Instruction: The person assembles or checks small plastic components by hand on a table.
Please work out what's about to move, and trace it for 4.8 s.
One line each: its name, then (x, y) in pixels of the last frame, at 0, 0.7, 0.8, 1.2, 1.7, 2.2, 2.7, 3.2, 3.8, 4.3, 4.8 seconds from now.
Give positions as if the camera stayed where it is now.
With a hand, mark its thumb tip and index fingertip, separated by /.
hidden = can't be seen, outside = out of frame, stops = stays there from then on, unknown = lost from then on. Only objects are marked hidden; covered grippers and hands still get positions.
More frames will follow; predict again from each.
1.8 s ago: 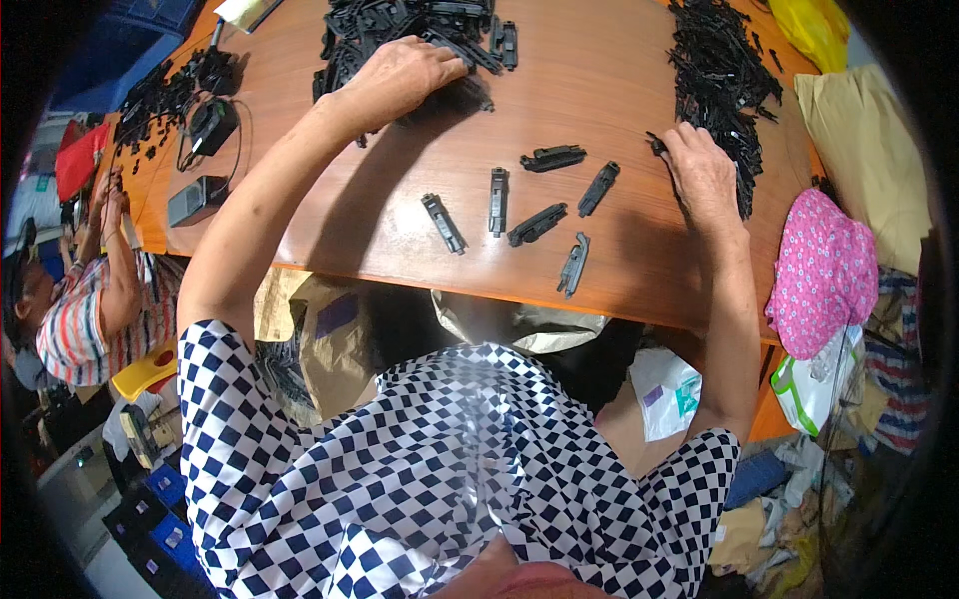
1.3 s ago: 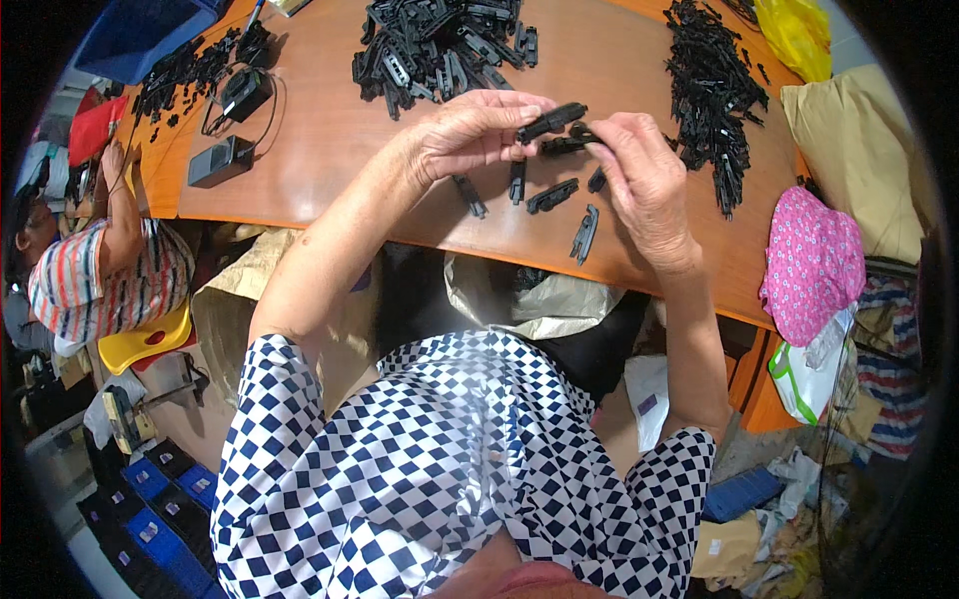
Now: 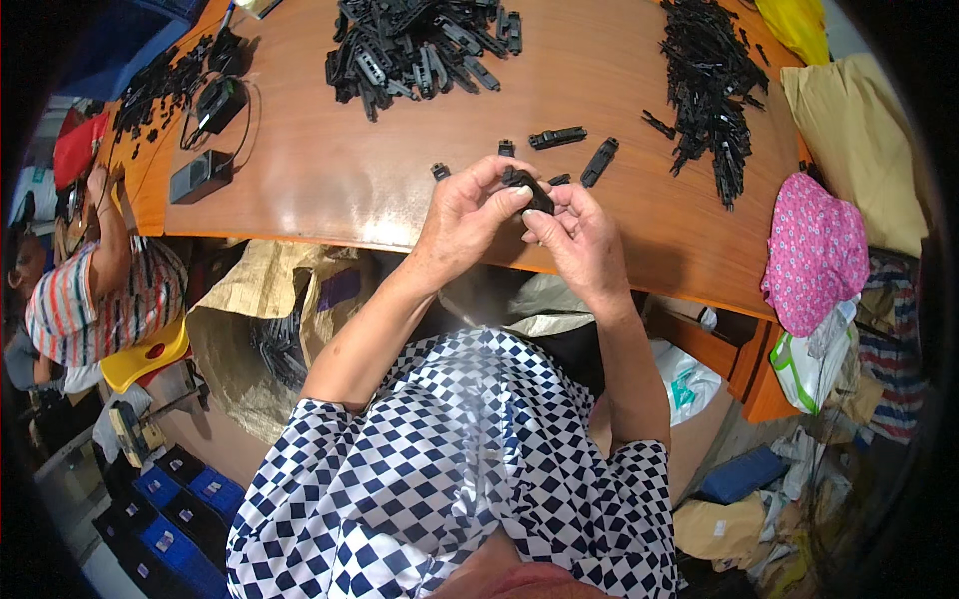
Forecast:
black plastic housing: (527, 190) (559, 162) stops
black plastic housing: hidden hidden hidden (488, 59) (554, 111) (550, 109) (554, 114) (551, 114) (557, 81) (549, 106) (569, 110)
thin black plastic insert: (658, 124) (658, 124) (658, 124) (655, 110) (604, 128) (632, 156) (575, 126) hidden hidden hidden hidden
left hand: (527, 190)/(537, 176) (467, 80)/(481, 59) (458, 72)/(475, 56) (465, 67)/(479, 58) (503, 95)/(499, 84) (527, 104)/(530, 92) (547, 106)/(552, 90) (563, 127)/(564, 91) (573, 86)/(571, 63) (555, 110)/(552, 95) (524, 145)/(525, 131)
right hand: (526, 213)/(537, 206) (586, 183)/(600, 174) (637, 139)/(642, 130) (659, 119)/(652, 99) (604, 127)/(607, 118) (634, 162)/(637, 151) (570, 132)/(567, 111) (558, 138)/(557, 128) (564, 109)/(567, 96) (554, 135)/(555, 134) (676, 159)/(691, 155)

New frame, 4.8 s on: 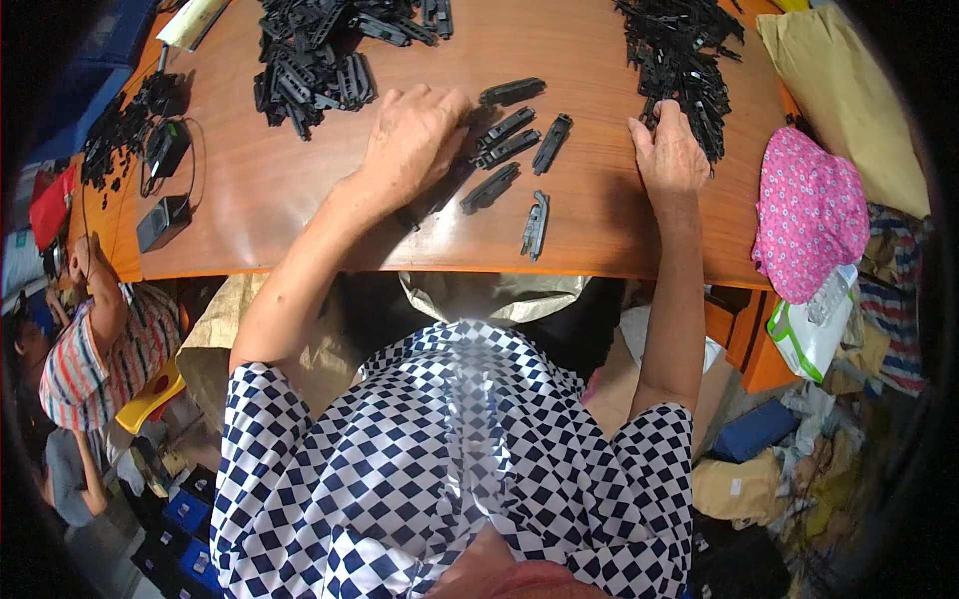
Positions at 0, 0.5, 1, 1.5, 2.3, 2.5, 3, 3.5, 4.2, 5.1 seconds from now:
black plastic housing: (474, 117) (463, 136) (441, 205) (434, 169) (455, 177) (460, 162) (442, 203) stops
black plastic housing: hidden hidden (401, 140) (401, 140) (401, 140) (401, 140) (399, 161) (390, 127) (445, 141) (441, 161)
thin black plastic insert: (650, 115) (484, 147) (452, 211) hidden hidden hidden hidden hidden hidden hidden
thin black plastic insert: hidden hidden hidden hidden hidden hidden hidden (648, 105) (445, 161) hidden
left hand: (463, 133)/(461, 117) (427, 120)/(449, 119) (445, 179)/(450, 191) (446, 182)/(451, 151) (462, 188)/(467, 163) (473, 176)/(477, 148) (396, 176)/(388, 148) (381, 135)/(380, 108) (433, 154)/(439, 143) (430, 160)/(437, 140)
right hand: (643, 121)/(660, 116) (502, 166)/(492, 137) (471, 222)/(460, 212) (456, 192)/(450, 183) (459, 211)/(483, 186) (469, 198)/(486, 188) (655, 117)/(678, 121) (643, 112)/(655, 105) (459, 170)/(451, 155) (452, 184)/(465, 157)

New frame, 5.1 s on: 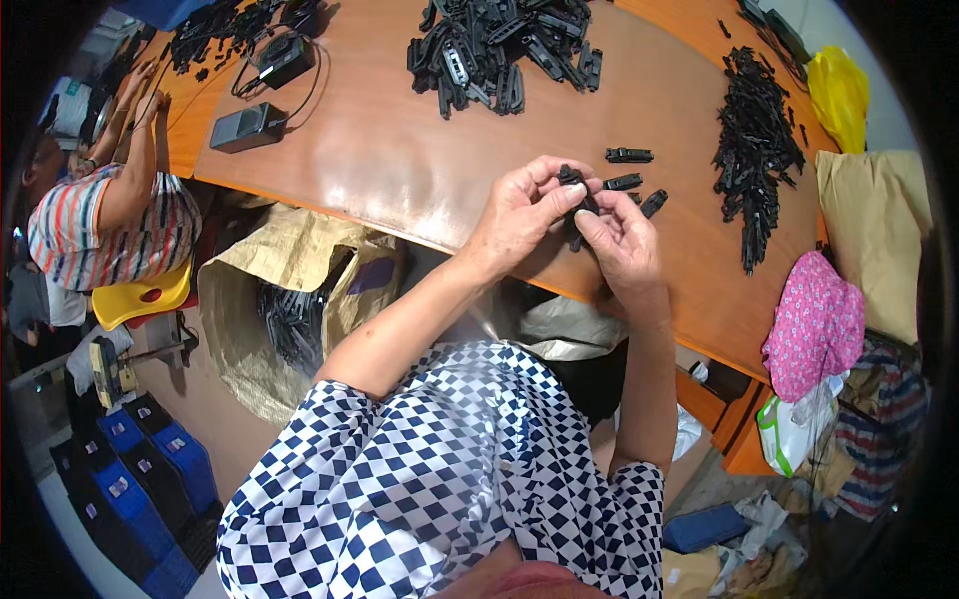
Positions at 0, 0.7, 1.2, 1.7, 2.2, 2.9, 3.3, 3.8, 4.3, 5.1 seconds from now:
black plastic housing: (577, 190) (596, 181) (612, 172) (629, 193) (640, 198) stops
black plastic housing: hidden hidden hidden hidden (556, 72) (603, 139) (600, 217) (618, 217) (597, 211) (604, 182)
thin black plastic insert: hidden hidden hidden hidden (733, 213) (698, 203) (628, 231) hidden hidden hidden
left hand: (578, 186)/(582, 172) (599, 170)/(604, 159) (611, 169)/(615, 154) (587, 141)/(592, 116) (539, 71)/(555, 67) (603, 114)/(614, 120) (620, 184)/(617, 198) (607, 190)/(632, 205) (600, 203)/(613, 192) (609, 173)/(609, 164)
right hand: (581, 212)/(592, 195) (586, 202)/(599, 198) (599, 191)/(611, 182) (617, 219)/(633, 205) (728, 220)/(736, 219) (698, 202)/(719, 180) (620, 238)/(634, 226) (623, 237)/(636, 234) (600, 234)/(627, 214) (677, 235)/(684, 222)

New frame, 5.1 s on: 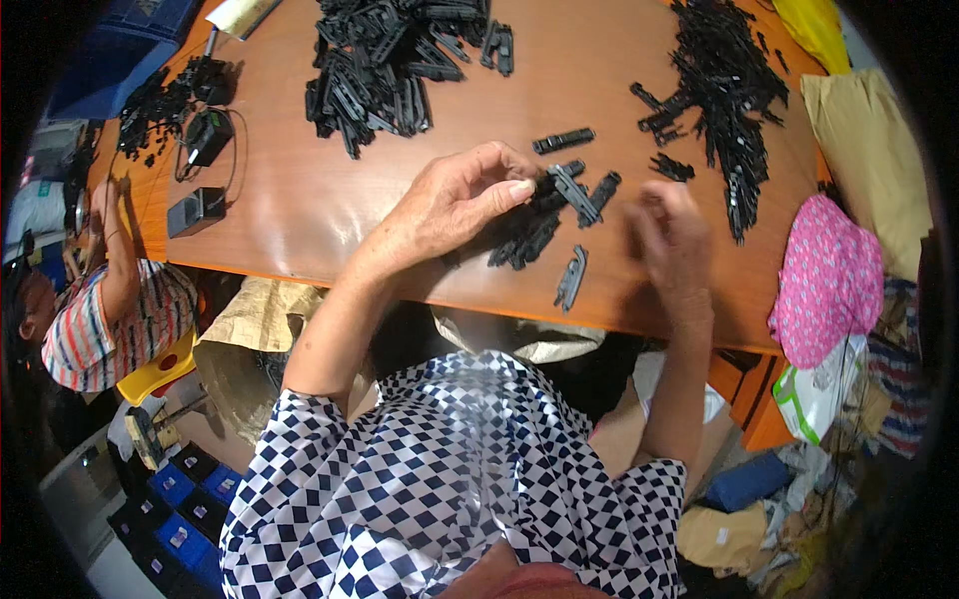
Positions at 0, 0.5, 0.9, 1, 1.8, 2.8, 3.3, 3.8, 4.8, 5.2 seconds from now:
black plastic housing: (527, 183) (445, 168) stops
black plastic housing: (503, 49) (514, 42) (556, 102) (563, 125) (549, 195) (556, 222) (572, 185) (558, 164) (534, 178) (493, 247)
thin black plastic insert: (671, 168) (668, 155) (652, 173) (627, 181) (564, 237) hidden hidden hidden hidden hidden
thin black plastic insert: hidden hidden hidden hidden (677, 155) (677, 155) (677, 155) (665, 155) (649, 179) (642, 181)
left hand: (523, 177)/(531, 160) (510, 50)/(498, 34) (567, 133)/(551, 95) (579, 164)/(563, 117) (567, 209)/(560, 187) (556, 223)/(566, 199) (564, 162)/(579, 151) (544, 127)/(566, 113) (520, 163)/(540, 149) (444, 262)/(456, 211)
right hand: (639, 212)/(646, 195) (672, 167)/(677, 173) (668, 180)/(676, 168) (639, 188)/(649, 179) (572, 235)/(580, 244) (547, 242)/(561, 227) (563, 214)/(578, 195) (670, 174)/(679, 155) (646, 199)/(656, 161) (480, 277)/(512, 235)

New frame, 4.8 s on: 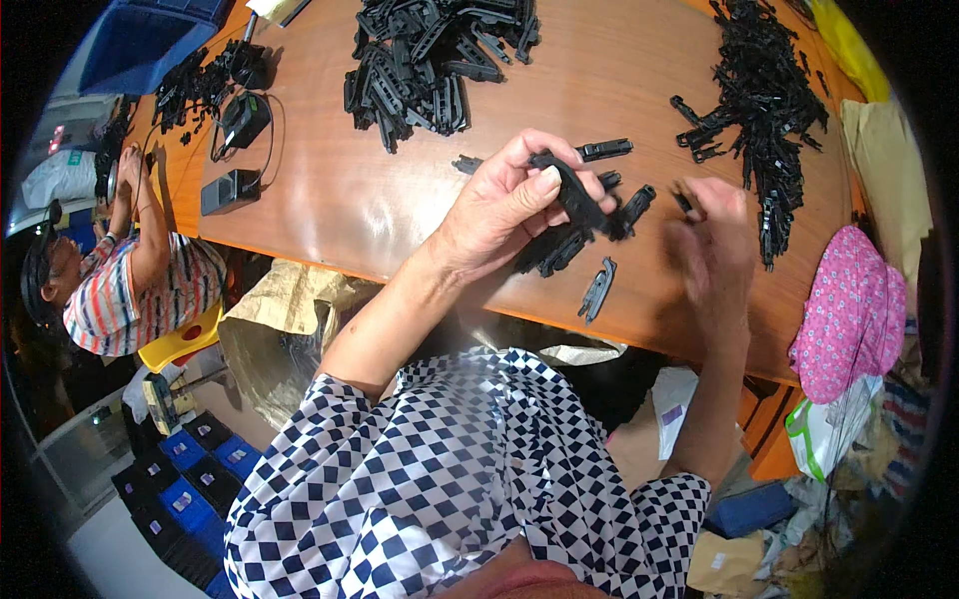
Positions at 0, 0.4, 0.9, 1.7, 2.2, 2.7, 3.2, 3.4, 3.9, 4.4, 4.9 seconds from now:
black plastic housing: (469, 165) (469, 165) (469, 165) (469, 165) (469, 165) (469, 165) (469, 165) (469, 165) (469, 165) (554, 193) (552, 180)
black plastic housing: (571, 192) (533, 248) (492, 282) (500, 283) (474, 329) (501, 281) (515, 287) (540, 284) (567, 268) stops
left hand: (557, 178)/(578, 164) (475, 271)/(491, 221) (453, 323)/(454, 292) (464, 340)/(478, 288) (447, 382)/(442, 348) (450, 318)/(484, 259) (446, 310)/(489, 265) (453, 240)/(470, 217) (521, 169)/(510, 131) (544, 159)/(559, 124) (504, 122)/(553, 105)
right hand: (680, 221)/(693, 184) (509, 286)/(544, 248) (460, 332)/(485, 304) (493, 331)/(517, 309) (461, 361)/(475, 336) (488, 322)/(499, 306) (508, 332)/(528, 326) (532, 328)/(551, 316) (634, 176)/(648, 137) (666, 171)/(622, 126) (738, 196)/(676, 130)

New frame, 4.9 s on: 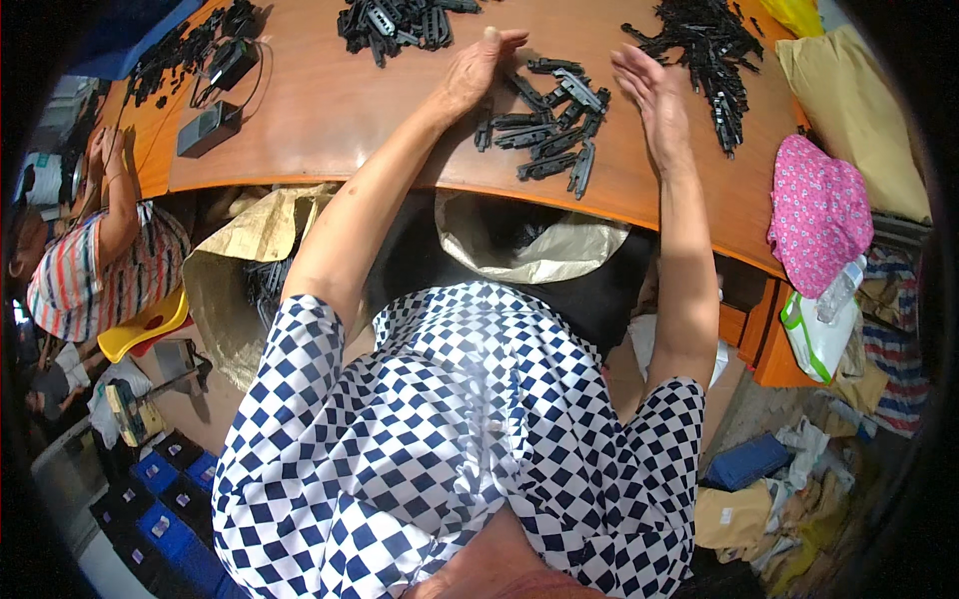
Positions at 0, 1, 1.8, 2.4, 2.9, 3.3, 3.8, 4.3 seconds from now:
black plastic housing: hidden hidden hidden hidden hidden (447, 43) (543, 138) (552, 142)
thin black plastic insert: (641, 95) (641, 95) (641, 95) (641, 95) (634, 73) (646, 135) (572, 145) hidden
off-white woven sack: (527, 240) (527, 240) (530, 236) (509, 253) stops
left hand: (487, 33)/(522, 36) (524, 190)/(525, 159) (510, 291)/(480, 282) (434, 118)/(439, 113) (454, 32)/(442, 19) (456, 61)/(438, 55) (528, 119)/(540, 125) (535, 122)/(550, 133)
right hand: (687, 72)/(628, 45) (546, 152)/(553, 143) (522, 272)/(536, 267) (640, 168)/(646, 153) (645, 90)/(646, 79) (651, 126)/(652, 123) (567, 153)/(565, 140) (559, 162)/(557, 147)

